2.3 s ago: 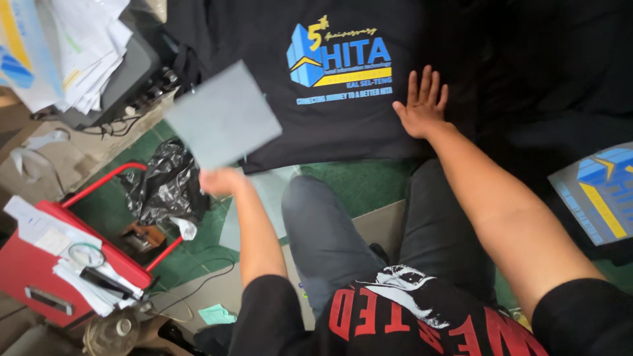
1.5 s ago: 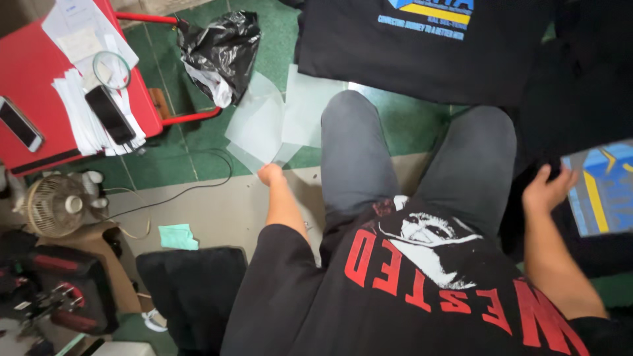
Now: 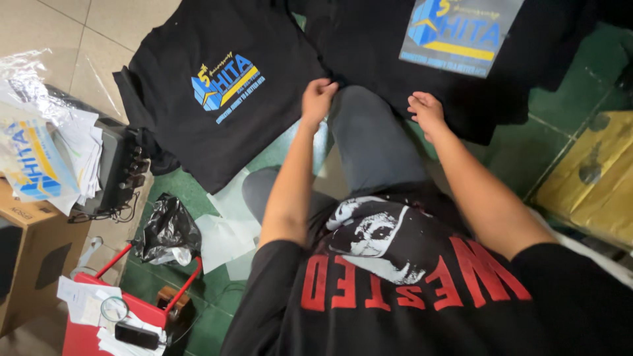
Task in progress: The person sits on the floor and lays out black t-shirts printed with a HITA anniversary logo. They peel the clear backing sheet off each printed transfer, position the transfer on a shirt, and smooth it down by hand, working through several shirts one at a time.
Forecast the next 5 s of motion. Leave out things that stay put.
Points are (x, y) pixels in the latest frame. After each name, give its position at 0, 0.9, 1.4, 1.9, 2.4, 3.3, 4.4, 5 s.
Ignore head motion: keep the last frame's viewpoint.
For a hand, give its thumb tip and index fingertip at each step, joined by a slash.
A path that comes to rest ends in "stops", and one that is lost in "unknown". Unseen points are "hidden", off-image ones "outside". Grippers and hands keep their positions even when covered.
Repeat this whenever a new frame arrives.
black HITA t-shirt: (445, 44) (458, 32) (446, 16) (306, 34) (177, 50) (233, 84) stops
clear transfer backing sheet: (460, 30) (460, 30) (441, 3) (300, 25) (152, 49) (243, 97) (244, 103) (238, 102)
left hand: (340, 73)/(331, 69) (368, 27)/(362, 10) (299, 18)/outside unknown
right hand: (405, 91)/(408, 86) (419, 60)/(397, 86) (596, 36)/(575, 32) unknown

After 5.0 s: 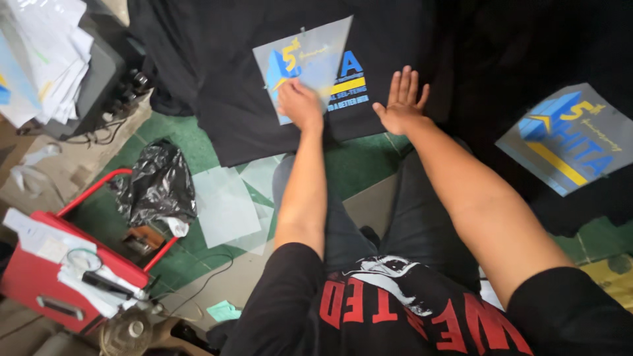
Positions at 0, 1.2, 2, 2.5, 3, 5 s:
black HITA t-shirt: (559, 84) (559, 84) (559, 84) (515, 113) (524, 119) (631, 259)
clear transfer backing sheet: (302, 64) (218, 183) (227, 221) stops
left hand: (300, 73)/(299, 73) (208, 232)/(206, 234) (216, 153)/(197, 164) (474, 191)/(470, 180) (465, 203)/(465, 192) (417, 289)/(453, 312)
right hand: (373, 102)/(399, 69) (374, 101)/(399, 66) (509, 215)/(516, 210) (527, 215)/(531, 207) (585, 207)/(568, 197) unknown

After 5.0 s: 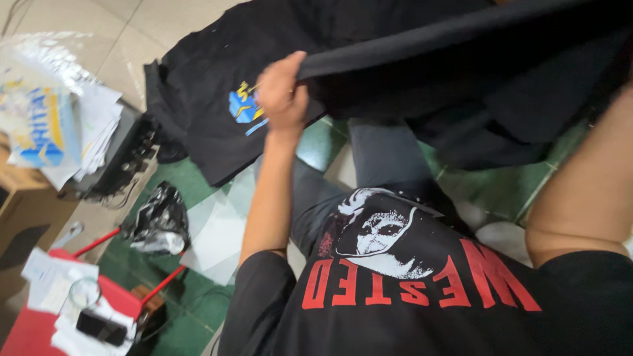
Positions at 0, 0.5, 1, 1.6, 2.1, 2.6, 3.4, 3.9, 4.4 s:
black HITA t-shirt: (455, 64) (327, 43) (213, 24) (260, 95) (255, 87) stops
clear transfer backing sheet: hidden hidden (164, 36) (256, 90) (256, 90) (258, 97) (257, 104) (249, 113) (224, 133)

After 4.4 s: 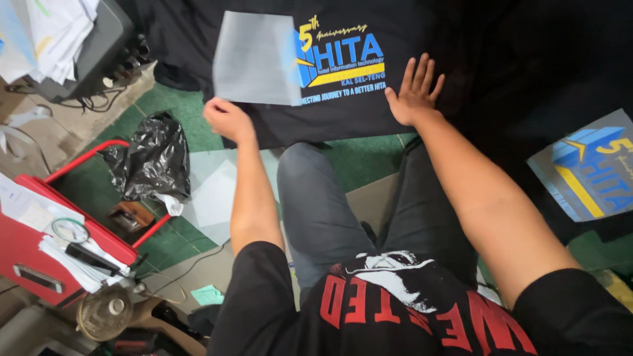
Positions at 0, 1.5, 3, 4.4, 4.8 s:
black HITA t-shirt: (569, 89) (569, 89) (571, 180) hidden (314, 123)
clear transfer backing sheet: (257, 59) (226, 198) stops
left hand: (209, 96)/(210, 97) (388, 183)/(389, 174) (471, 132)/(458, 123) unknown
right hand: (386, 89)/(414, 58) (517, 227)/(526, 225) (557, 218)/(541, 215) unknown

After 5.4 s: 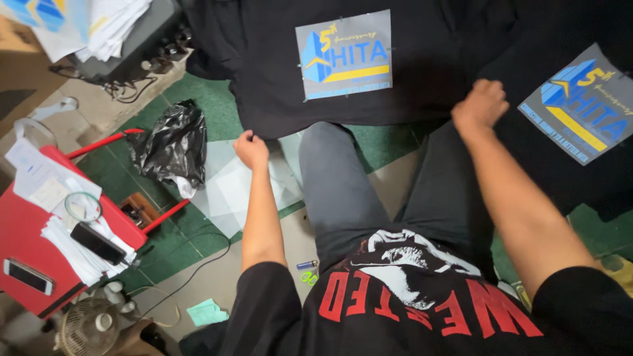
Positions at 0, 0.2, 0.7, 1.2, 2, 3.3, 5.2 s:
black HITA t-shirt: (574, 79) (574, 79) (574, 79) (574, 79) (574, 79) (574, 79) outside
clear transfer backing sheet: (344, 54) (344, 54) (340, 64) (338, 64) (303, 62) (251, 189) (251, 189)
left hand: (255, 125)/(253, 119) (321, 106)/(317, 99) (392, 99)/(387, 91) (366, 80)/(363, 81) (272, 84)/(270, 84) (295, 107)/(284, 99) (509, 193)/(537, 196)
right hand: (459, 98)/(474, 82) (407, 98)/(412, 80) (390, 109)/(408, 77) (389, 104)/(405, 77) (391, 104)/(407, 78) (498, 163)/(509, 164) unknown

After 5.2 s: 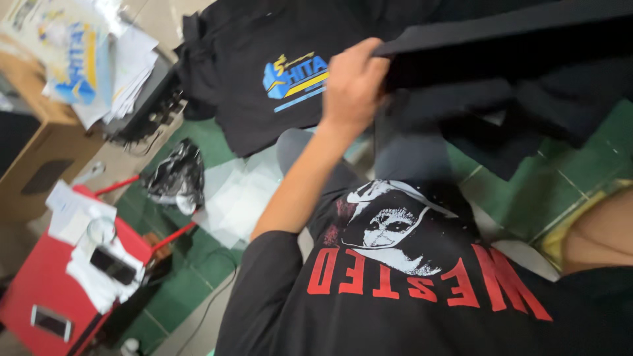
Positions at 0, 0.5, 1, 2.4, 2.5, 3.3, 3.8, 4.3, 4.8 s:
black HITA t-shirt: (504, 44) (374, 42) (277, 39) (295, 59) stops
clear transfer backing sheet: (487, 75) (487, 75) (261, 34) (298, 73) (298, 75) (296, 78) (291, 81) (267, 92) (229, 198)

